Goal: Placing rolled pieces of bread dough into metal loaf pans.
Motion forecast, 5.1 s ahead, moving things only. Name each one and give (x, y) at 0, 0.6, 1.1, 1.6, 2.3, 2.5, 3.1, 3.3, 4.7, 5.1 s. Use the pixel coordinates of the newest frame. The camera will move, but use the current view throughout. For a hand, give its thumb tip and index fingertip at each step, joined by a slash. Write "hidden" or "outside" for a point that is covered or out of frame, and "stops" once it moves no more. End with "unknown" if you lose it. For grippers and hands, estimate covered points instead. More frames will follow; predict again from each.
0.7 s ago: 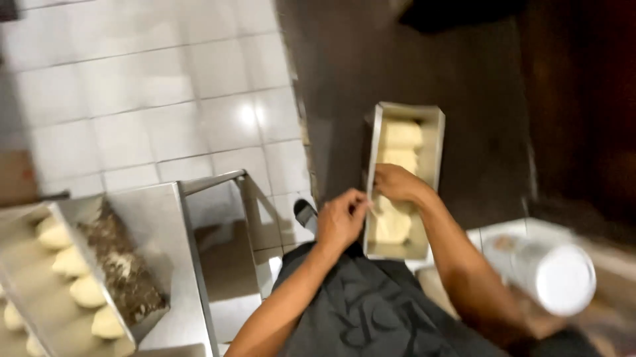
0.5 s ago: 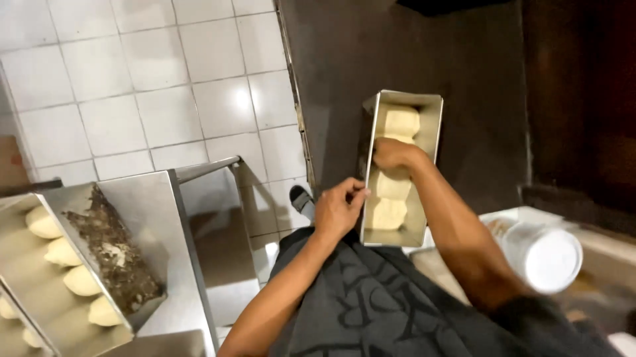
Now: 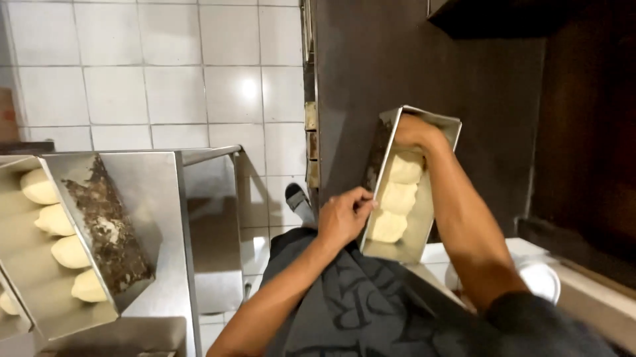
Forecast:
metal loaf pan with dough: (408, 185) (408, 193) (406, 184) (411, 181) (415, 177) (416, 188) (416, 198) (390, 201) (423, 168) (414, 177)
left hand: (378, 210)/(372, 206) (374, 205)/(369, 202) (374, 200)/(367, 198) (377, 200)/(371, 198) (378, 201)/(371, 199) (377, 203)/(370, 201) (404, 175)/(407, 155) (423, 185)/(435, 177) (385, 176)/(380, 171) (380, 187)/(374, 184)
right hand: (391, 147)/(391, 146) (399, 178)/(398, 171) (392, 230)/(395, 232) (371, 223)/(367, 220) (383, 156)/(382, 153) (382, 147)/(381, 137) (374, 172)/(369, 169) (350, 211)/(348, 207) (488, 117)/(481, 122) (411, 130)/(407, 129)

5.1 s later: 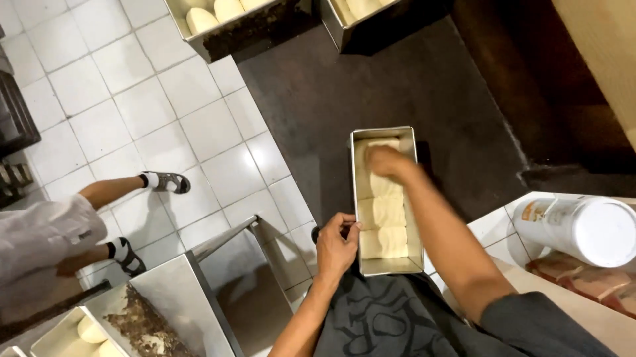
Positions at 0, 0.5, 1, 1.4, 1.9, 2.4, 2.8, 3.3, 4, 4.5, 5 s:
metal loaf pan with dough: (387, 201) (387, 208) (387, 193) (390, 191) (387, 193) (390, 197) (394, 202) (393, 204) (383, 192) (383, 185) (384, 202)
right hand: (377, 156)/(375, 156) (367, 169)/(368, 174) (380, 220)/(381, 220) (385, 242)/(390, 243) (372, 207)/(375, 202) (377, 161)/(371, 156) (374, 154)/(367, 147) (386, 170)/(395, 178) (409, 245)/(413, 242) (381, 246)/(379, 242) (374, 201)/(375, 199)

